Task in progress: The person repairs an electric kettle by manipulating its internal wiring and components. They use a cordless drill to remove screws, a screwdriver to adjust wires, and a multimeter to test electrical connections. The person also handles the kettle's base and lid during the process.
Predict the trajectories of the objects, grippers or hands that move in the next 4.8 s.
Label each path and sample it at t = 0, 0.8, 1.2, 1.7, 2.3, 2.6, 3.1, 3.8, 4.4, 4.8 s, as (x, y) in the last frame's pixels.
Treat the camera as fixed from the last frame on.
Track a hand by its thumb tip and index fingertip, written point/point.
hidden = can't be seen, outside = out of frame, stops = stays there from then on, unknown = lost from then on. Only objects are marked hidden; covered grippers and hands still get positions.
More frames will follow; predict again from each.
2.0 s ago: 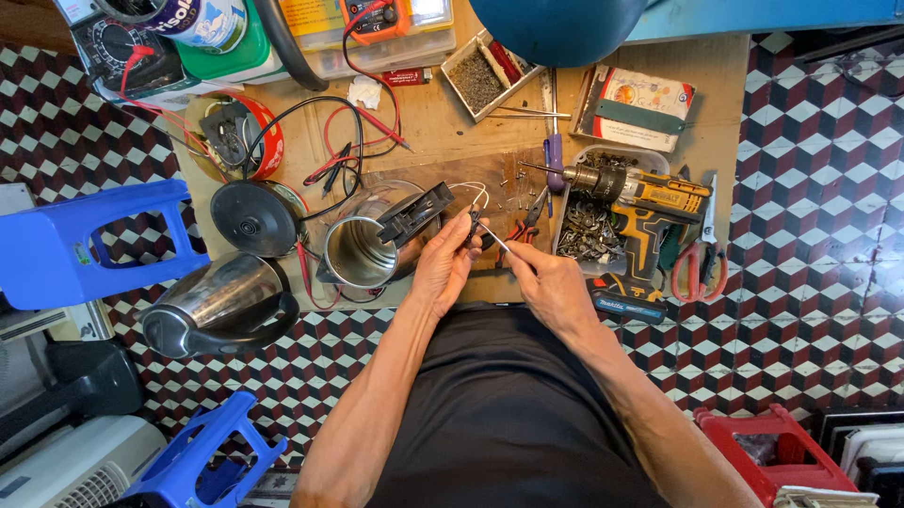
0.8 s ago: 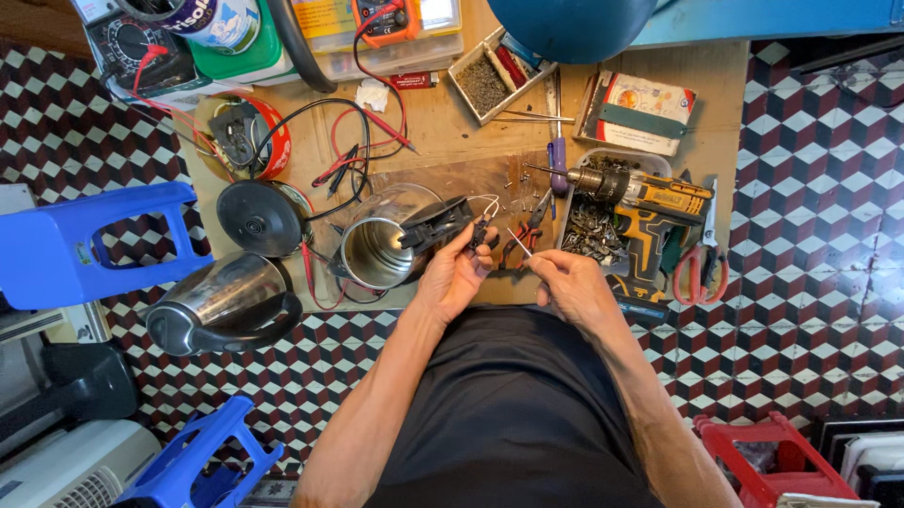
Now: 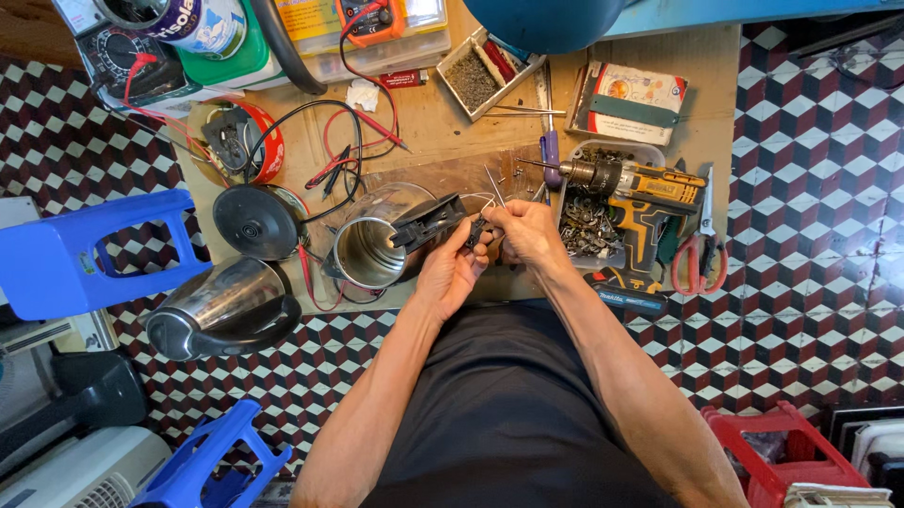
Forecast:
small black kettle switch: (476, 231) (471, 235) (480, 227) (493, 220) (483, 223) (484, 223) (480, 227) stops
dark-handled screwdriver: (499, 195) (526, 180) (528, 174) (527, 243) (515, 243) (515, 244) (512, 244) stops
left hand: (463, 222)/(481, 216) (460, 222)/(477, 219) (468, 220)/(481, 218) (488, 231)/(490, 208) stops
right hand: (488, 209)/(495, 224) (515, 196)/(521, 217) (526, 190)/(520, 208) (535, 254)/(529, 231) (530, 256)/(522, 239) (529, 254)/(522, 241) (522, 253)/(521, 243) (518, 258)/(509, 253) (514, 255)/(513, 242) (514, 255)/(502, 252)

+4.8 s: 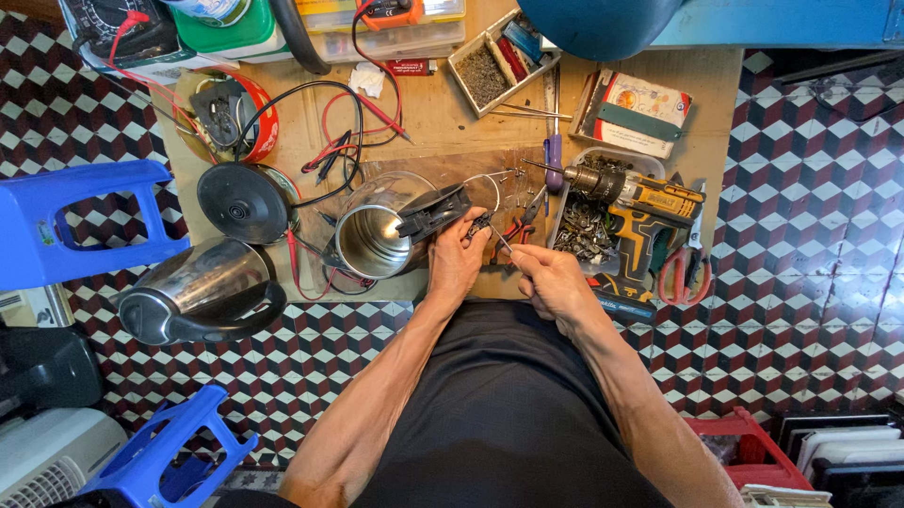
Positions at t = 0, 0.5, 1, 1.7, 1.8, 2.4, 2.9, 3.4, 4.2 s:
small black kettle switch: (479, 224) (477, 224) (475, 227) (481, 228) (479, 227) (500, 194) (525, 154) hidden hidden
dark-handled screwdriver: (508, 247) (510, 248) (510, 248) (513, 197) (508, 193) (500, 181) (547, 115) hidden hidden
left hand: (487, 229)/(483, 212) (487, 228)/(483, 211) (486, 232)/(481, 217) (489, 234)/(484, 217) (487, 235)/(481, 217) (488, 232)/(493, 220) (503, 146)/(522, 141) (520, 98)/(529, 103) (506, 90)/(508, 100)
right hand: (517, 255)/(504, 251) (518, 252)/(500, 253) (516, 255)/(512, 250) (497, 207)/(505, 228) (493, 206)/(502, 224) (502, 188)/(504, 210) (546, 164)/(531, 147) (555, 112)/(548, 102) (534, 104)/(530, 109)

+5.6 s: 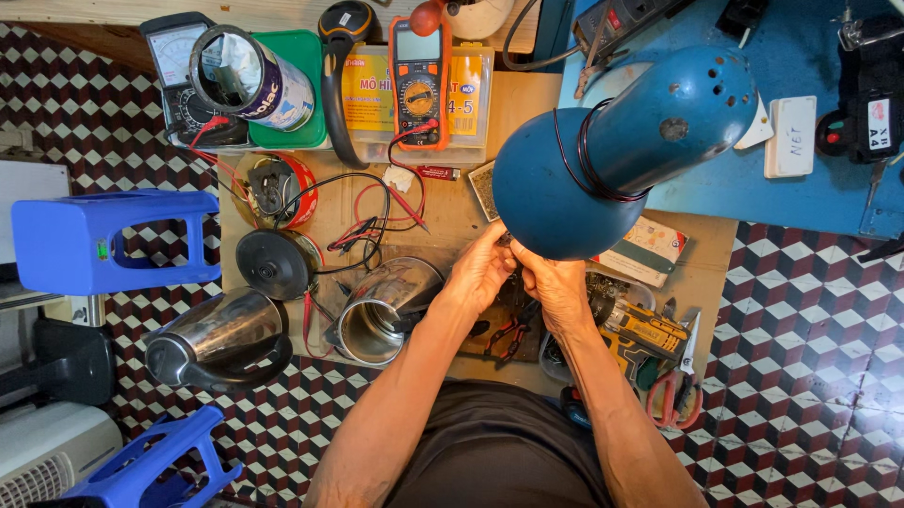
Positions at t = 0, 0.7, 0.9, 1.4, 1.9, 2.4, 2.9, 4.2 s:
small black kettle switch: hidden hidden hidden (515, 239) (516, 242) (516, 242) (517, 244) (527, 303)
left hand: (507, 217)/(512, 227) (509, 218)/(517, 226) (508, 219)/(516, 226) (513, 220)/(525, 227) (513, 224)/(524, 234) (512, 228)/(526, 227) (514, 225)/(525, 234) (506, 298)/(522, 299)
right hand: (516, 242)/(520, 248) (527, 241)/(524, 239) (525, 241)/(524, 240) (526, 243)/(526, 243) (529, 245)/(520, 241) (530, 247)/(519, 245) (530, 248)/(520, 241) (534, 331)/(526, 311)

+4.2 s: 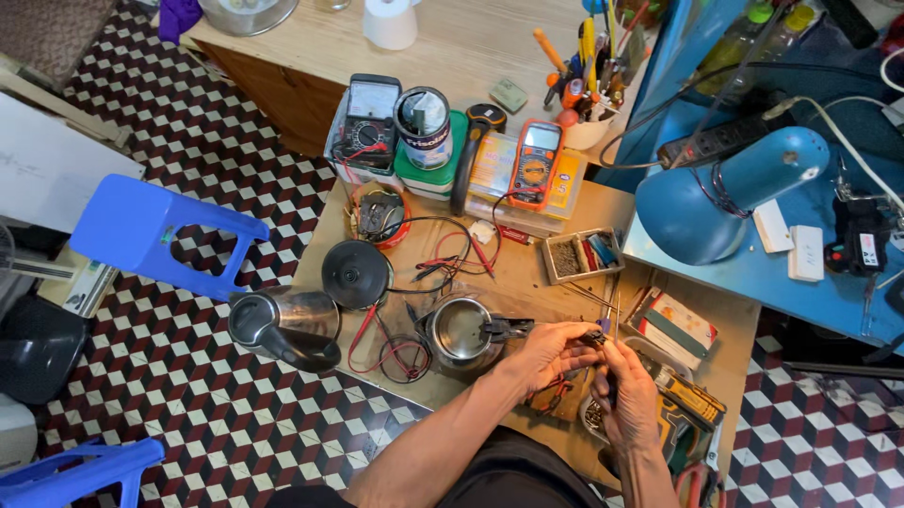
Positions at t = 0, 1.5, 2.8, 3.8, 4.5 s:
open steel kettle without lid: (466, 336) (466, 336) (466, 336) (466, 336) (475, 42)
small black kettle switch: (595, 339) hidden (783, 265) (783, 265) hidden
dark-handled screwdriver: (616, 322) (776, 333) (826, 298) (823, 286) (823, 286)
left hand: (583, 326)/(594, 331) (639, 372)/(624, 328) (559, 413)/(555, 395) (442, 332)/(419, 319) (411, 260)/(411, 241)
right hand: (612, 349)/(601, 338) (756, 328)/(748, 331) (818, 306)/(849, 302) (517, 349)/(520, 320) (523, 102)/(545, 109)

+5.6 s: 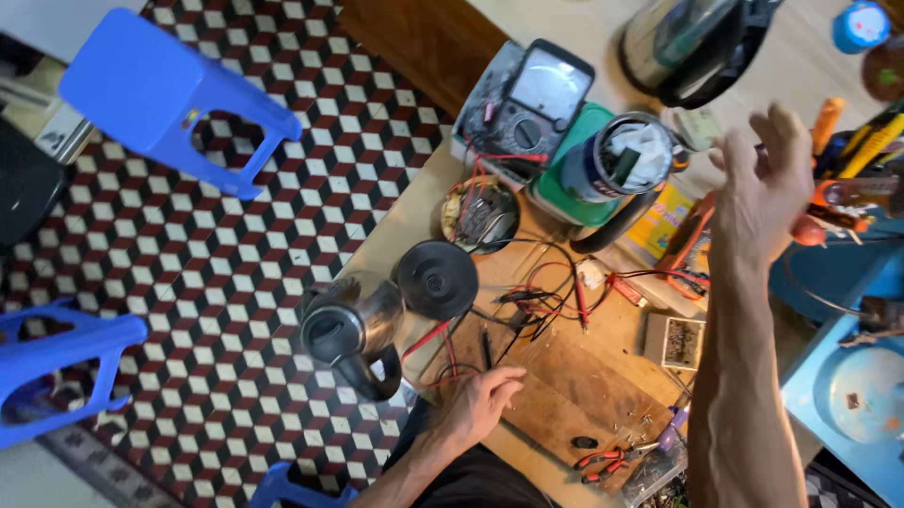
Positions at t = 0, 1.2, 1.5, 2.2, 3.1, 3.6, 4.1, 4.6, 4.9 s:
round black kettle base with cord: hidden outside outside outside outside outside outside outside (502, 487)
left hand: (515, 382)/(521, 370) outside outside outside outside outside outside outside outside
right hand: (740, 138)/(775, 107) outside outside outside outside outside outside outside outside

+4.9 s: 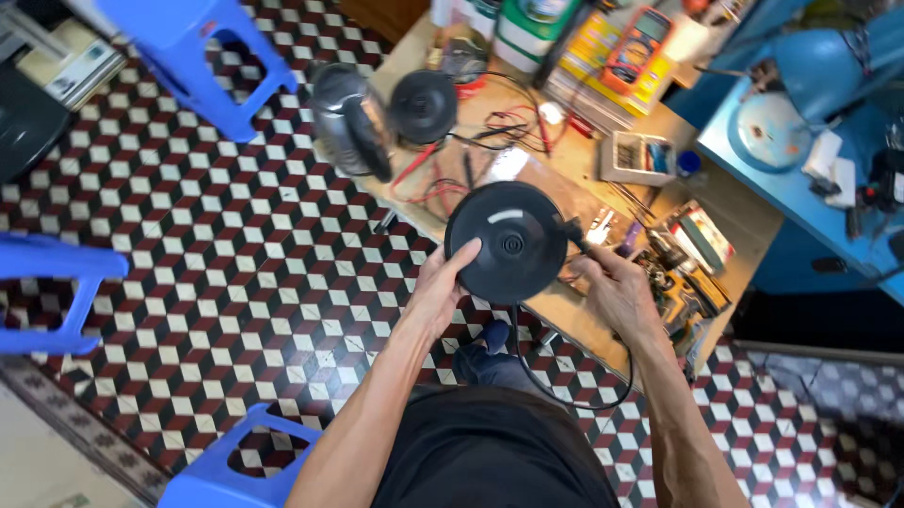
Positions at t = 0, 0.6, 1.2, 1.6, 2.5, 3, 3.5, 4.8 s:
steel kettle with black lid: (350, 120) (350, 120) (350, 120) (350, 120) (353, 118) (565, 151) (590, 165) (566, 144)
round black kettle base with cord: (507, 243) (564, 178) (576, 199) stops
left hand: (473, 248)/(476, 242) (546, 170)/(545, 170) (535, 186)/(505, 199) (405, 147)/(367, 150) (368, 130)/(363, 142) (541, 169)/(525, 160) (566, 184)/(552, 169) (541, 156)/(516, 146)
right hand: (580, 261)/(572, 253) (679, 279)/(662, 281) (613, 238)/(613, 238) (615, 249)/(616, 249) (605, 243)/(605, 244) (617, 251)/(615, 256) (625, 258)/(622, 264) (623, 259)/(621, 262)

